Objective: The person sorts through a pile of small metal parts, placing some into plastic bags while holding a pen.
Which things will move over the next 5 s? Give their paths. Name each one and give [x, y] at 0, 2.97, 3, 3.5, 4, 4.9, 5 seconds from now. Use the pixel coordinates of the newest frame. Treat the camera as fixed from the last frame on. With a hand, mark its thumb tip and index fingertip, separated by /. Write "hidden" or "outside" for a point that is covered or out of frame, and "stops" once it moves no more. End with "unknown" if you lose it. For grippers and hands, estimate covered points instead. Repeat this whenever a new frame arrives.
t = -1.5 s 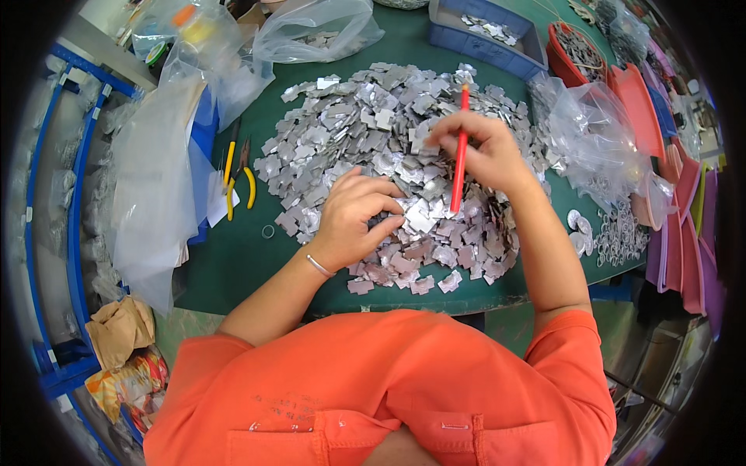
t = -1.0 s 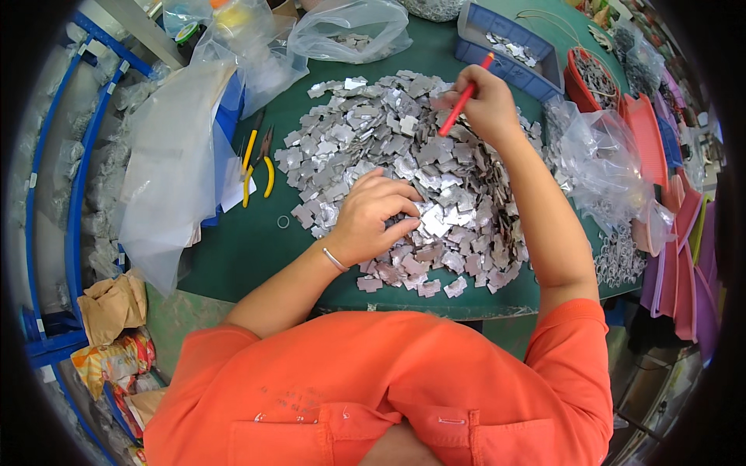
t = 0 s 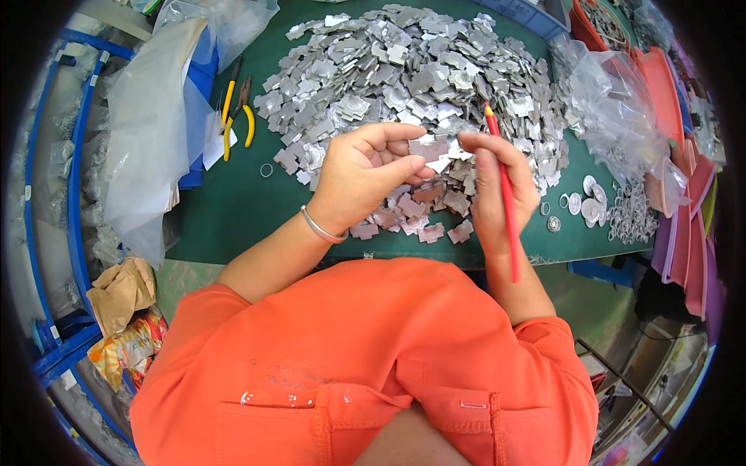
red pencil: [505, 192] hidden hidden [572, 114] [535, 98] [486, 78] [489, 75]

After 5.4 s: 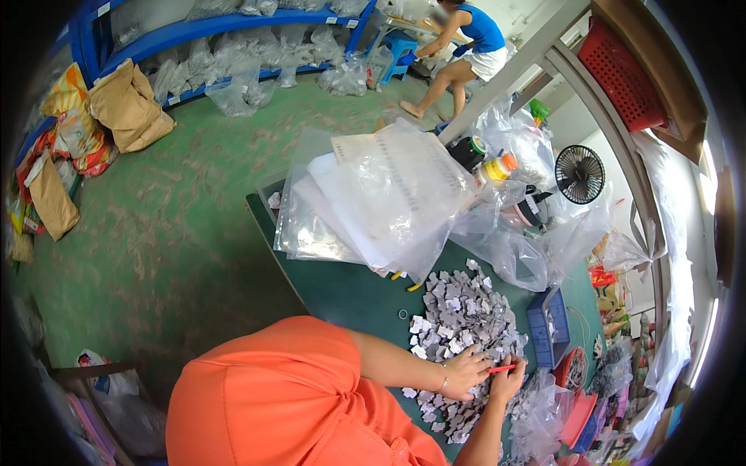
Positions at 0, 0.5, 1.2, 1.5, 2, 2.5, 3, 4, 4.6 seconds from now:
red pencil: [505, 368] [502, 374] [470, 399] [471, 423] [505, 384] [476, 385] [475, 385] [471, 381] [476, 377]
few flat metal pieces: hidden hidden hidden hidden [482, 320] [496, 311] hidden hidden hidden
left hand: [469, 398]/[484, 374] [464, 392]/[480, 374] [458, 391]/[463, 385] [480, 323]/[486, 308] [475, 323]/[482, 318] [499, 312]/[497, 307] [487, 277]/[476, 278] [486, 292]/[473, 275] [489, 306]/[486, 291]
right hand: [510, 357]/[511, 360] [510, 360]/[511, 363] [483, 385]/[490, 380] [492, 400]/[493, 399] [520, 367]/[520, 365] [489, 372]/[495, 372] stops

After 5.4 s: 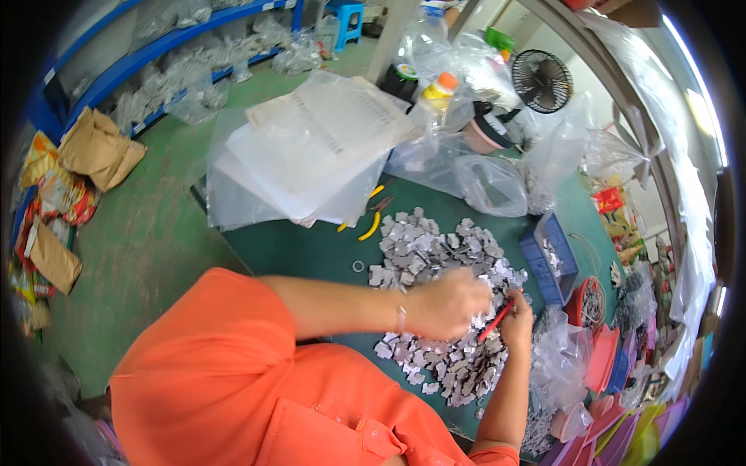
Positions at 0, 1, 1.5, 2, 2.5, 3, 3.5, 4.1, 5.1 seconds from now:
large flat translucent plastic bag: [312, 149] [460, 247] [457, 266] [408, 157] [539, 245] [555, 230] hidden [699, 150] hidden
large flat translucent plastic bag: hidden hidden [293, 124] [479, 173] [564, 255] [577, 248] hidden [695, 148] hidden
left hand: [461, 320]/[479, 311] [292, 123]/[273, 86] [258, 57]/[254, 62] [521, 71]/[523, 50] [523, 167]/[530, 148] [538, 143]/[543, 135] [519, 179]/[515, 176] [436, 173]/[434, 172] [429, 116]/[420, 112]
right hand: [512, 312]/[509, 295] [503, 281]/[498, 278] [530, 285]/[527, 275] [541, 206]/[541, 202] [601, 276]/[609, 252] [600, 325]/[599, 294] unknown

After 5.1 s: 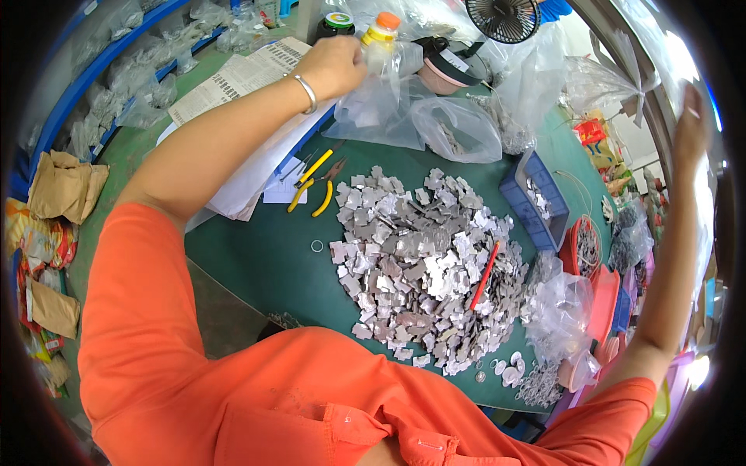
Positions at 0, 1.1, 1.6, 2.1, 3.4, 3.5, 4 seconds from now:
crumpled clear plastic bag: [379, 103] [466, 212] [508, 267] [517, 242] [485, 237] [483, 238] [518, 228]
long clear plastic bag: hidden outside outside [510, 135] [510, 218] [517, 222] [553, 214]
left hand: [360, 63]/[350, 61] [418, 51]/[410, 22] outside [529, 82]/[527, 63] [446, 94]/[451, 110] [449, 89]/[456, 108] [463, 133]/[447, 133]
right hand: [683, 94]/[682, 85] [519, 235]/[518, 230] [540, 300]/[540, 296] [532, 282]/[539, 277] [556, 273]/[541, 263] [549, 271]/[540, 267] [576, 267]/[565, 264]

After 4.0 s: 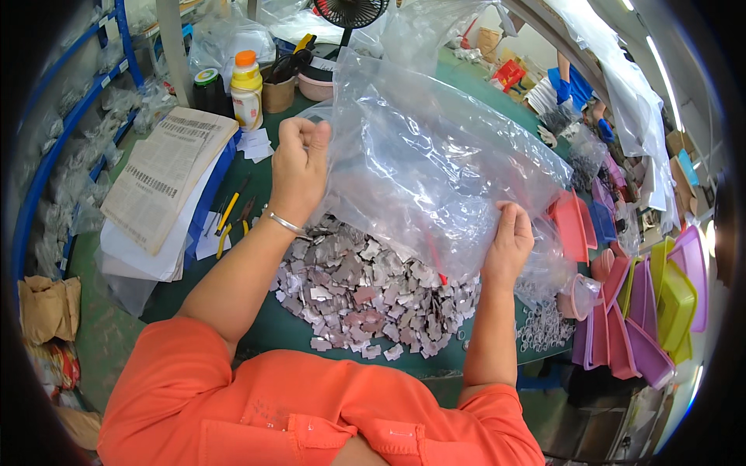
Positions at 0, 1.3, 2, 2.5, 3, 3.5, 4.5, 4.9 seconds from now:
crumpled clear plastic bag: [431, 192] [392, 194] [392, 194] [392, 194] [388, 179] [399, 176] [408, 183] [455, 174]
long clear plastic bag: [443, 163] hidden outside hidden hidden hidden hidden hidden
left hand: [327, 129]/[320, 135] [364, 153]/[361, 154] [315, 174]/[313, 173] [328, 179]/[321, 177] [338, 170]/[336, 165] [357, 174]/[352, 167] [355, 138]/[354, 143] [324, 136]/[329, 141]

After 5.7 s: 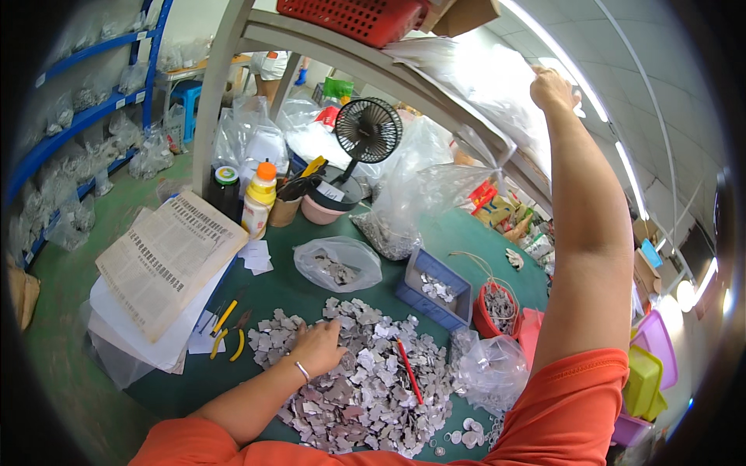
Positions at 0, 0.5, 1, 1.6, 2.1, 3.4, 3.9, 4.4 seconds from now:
small clear plastic bag: hidden hidden hidden [260, 123] [340, 270] [354, 317] [540, 30] hidden
left hand: [343, 350]/[335, 325] [351, 351]/[343, 337] [346, 333]/[339, 321] [339, 307]/[334, 296] [291, 266]/[294, 254] [274, 266]/[274, 278] [254, 261]/[249, 276] [256, 253]/[253, 262]
right hand: [550, 84]/[538, 68] [542, 90]/[518, 67] [288, 151]/[286, 133] [289, 109]/[290, 110] [383, 236]/[380, 233] [386, 305]/[395, 307] [554, 54]/[550, 40] [476, 218]/[476, 204]

